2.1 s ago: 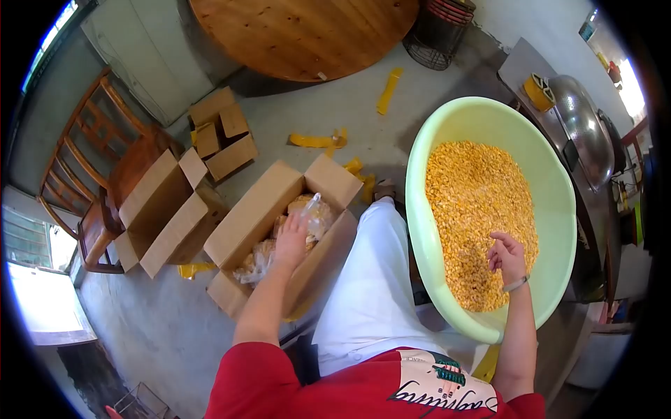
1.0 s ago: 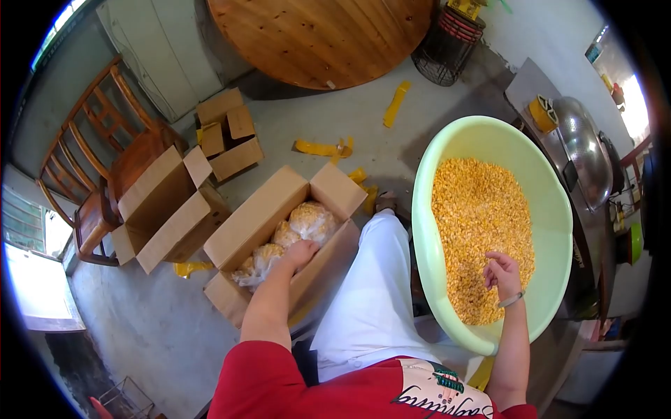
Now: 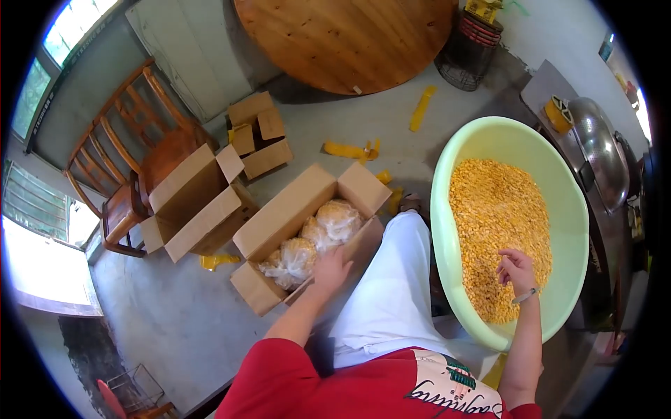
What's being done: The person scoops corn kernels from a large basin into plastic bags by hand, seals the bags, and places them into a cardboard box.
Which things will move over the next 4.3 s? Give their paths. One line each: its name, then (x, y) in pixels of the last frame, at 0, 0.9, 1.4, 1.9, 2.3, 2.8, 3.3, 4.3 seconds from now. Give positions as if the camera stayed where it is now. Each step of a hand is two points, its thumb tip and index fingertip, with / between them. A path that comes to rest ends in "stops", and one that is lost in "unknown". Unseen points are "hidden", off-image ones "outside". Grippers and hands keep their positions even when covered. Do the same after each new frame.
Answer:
left hand: (347, 262)/(342, 247) (309, 258)/(320, 255) (309, 257)/(319, 254) (350, 231)/(352, 234) (524, 302)/(532, 289) (513, 326)/(517, 324) (512, 329)/(516, 326) (513, 332)/(517, 331)
right hand: (505, 258)/(501, 254) (544, 288)/(540, 279) (549, 305)/(545, 303) (563, 322)/(563, 318) (538, 369)/(541, 366) (475, 366)/(484, 361) (480, 350)/(490, 345) (505, 374)/(500, 376)

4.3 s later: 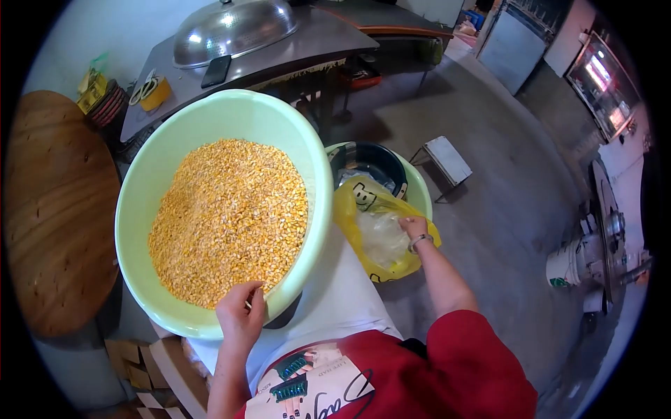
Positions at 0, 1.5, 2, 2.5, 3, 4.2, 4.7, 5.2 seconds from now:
clear plastic bag: (386, 235) (222, 238) (203, 242) (206, 237) (212, 254) (221, 264) (220, 263) (214, 256)
left hand: (258, 292)/(259, 287) (194, 241)/(203, 229) (194, 252)/(184, 234) (172, 249)/(175, 246) (177, 251)/(176, 252) (204, 258)/(201, 256) (198, 266)/(193, 263) (197, 265)/(196, 262)
right hand: (401, 220)/(401, 226) (256, 199)/(252, 211) (201, 225)/(199, 194) (206, 193)/(211, 193) (209, 226)/(203, 222) (202, 241)/(199, 239) (229, 243)/(229, 238) (225, 281)/(220, 278)

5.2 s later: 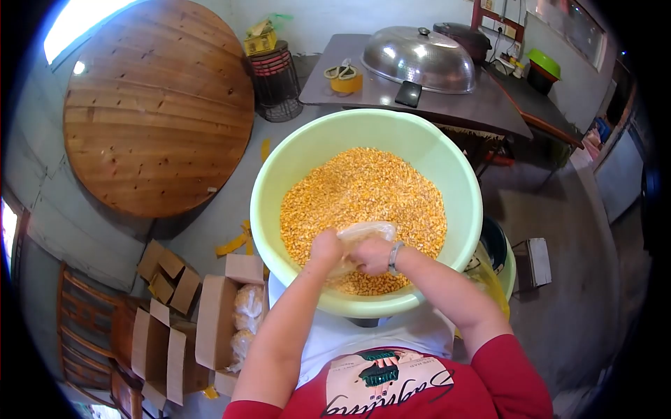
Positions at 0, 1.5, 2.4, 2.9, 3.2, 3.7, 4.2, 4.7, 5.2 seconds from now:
left hand: (336, 242)/(334, 238) (341, 252)/(340, 247) (342, 252)/(343, 249) (341, 250)/(340, 246) (338, 253)/(337, 249) (339, 251)/(339, 250) (340, 251)/(339, 250) (338, 251)/(335, 247) (332, 264)/(326, 260)
right hand: (360, 267)/(354, 263) (386, 223)/(393, 228) (364, 234)/(367, 237) (391, 226)/(395, 226) (383, 228)/(393, 231) (387, 215)/(390, 222) (348, 243)/(354, 247) (393, 223)/(392, 223) (384, 236)/(392, 239)

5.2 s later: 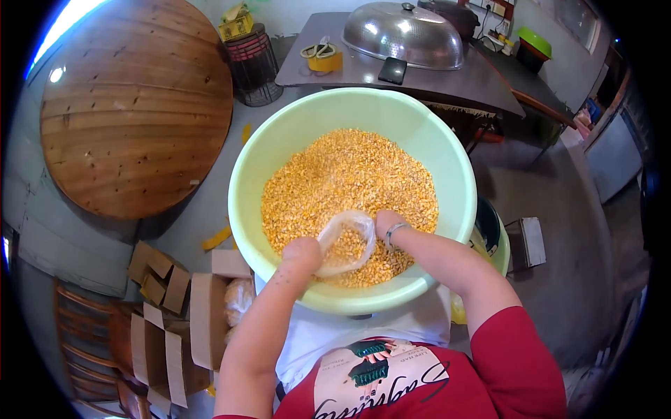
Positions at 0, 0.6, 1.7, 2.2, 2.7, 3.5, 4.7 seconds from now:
left hand: (318, 257)/(312, 253) (317, 255)/(312, 250) (319, 255)/(313, 248) (314, 259)/(313, 256) (314, 265)/(309, 256) (309, 252)/(307, 244) (322, 240)/(315, 243)
right hand: (373, 223)/(381, 225) (330, 238)/(337, 243) (374, 220)/(381, 218) (371, 202)/(377, 210) (321, 246)/(321, 248) (379, 216)/(385, 211) (327, 233)/(333, 236)

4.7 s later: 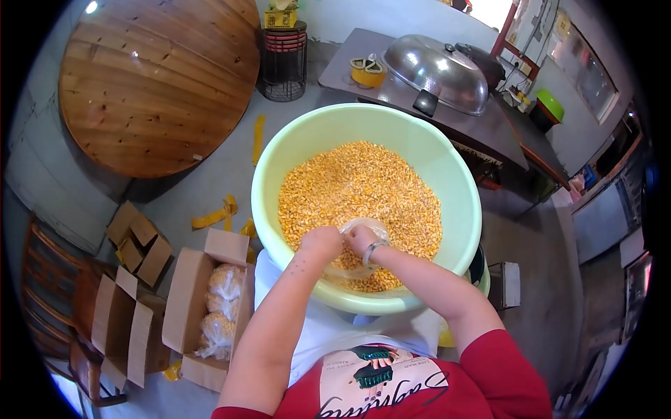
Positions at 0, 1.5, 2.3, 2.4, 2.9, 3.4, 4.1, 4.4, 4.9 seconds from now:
left hand: (342, 239)/(332, 241) (330, 246)/(329, 245) (330, 241)/(330, 240) (329, 241)/(329, 240) (329, 244)/(328, 241) (329, 245)/(328, 243) (333, 239)/(333, 238) stops
right hand: (343, 235)/(347, 239) (389, 227)/(392, 232) (343, 239)/(341, 244) (352, 238)/(344, 241) (389, 230)/(392, 227) (383, 239)/(386, 240) (344, 238)/(348, 247) (357, 233)/(359, 238) (392, 218)/(388, 218)

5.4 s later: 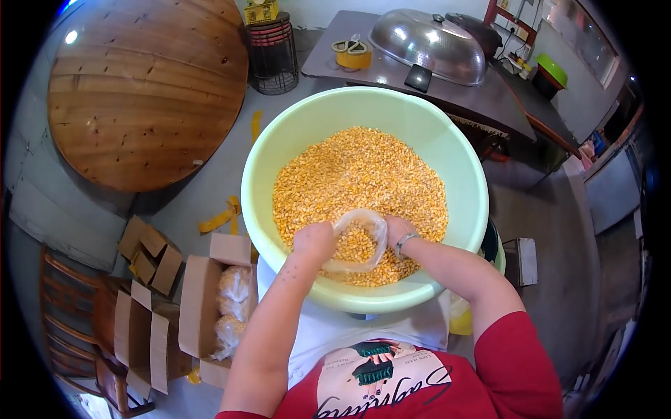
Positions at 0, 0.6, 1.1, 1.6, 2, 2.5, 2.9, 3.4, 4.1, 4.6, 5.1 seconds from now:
clear plastic bag: (355, 242) (355, 243) (353, 250) (355, 243) (353, 243) (355, 243) (355, 242) (359, 244) (371, 239) (354, 234) (348, 232)
left hand: (334, 238)/(327, 237) (328, 239)/(326, 238) (328, 238)/(328, 237) (327, 243)/(326, 237) (323, 244)/(321, 240) (329, 253)/(324, 244) (325, 250)/(325, 241) (330, 252)/(326, 241) (350, 229)/(346, 222) (334, 214)/(330, 218) (320, 209)/(317, 208)
right hand: (382, 229)/(387, 228) (384, 205)/(384, 216) (343, 232)/(347, 234) (389, 213)/(388, 215) (381, 231)/(385, 229) (382, 234)/(386, 232) (374, 227)/(376, 222) (380, 225)/(378, 224) (397, 220)/(395, 225) (381, 246)/(374, 221) (373, 222)/(371, 218)

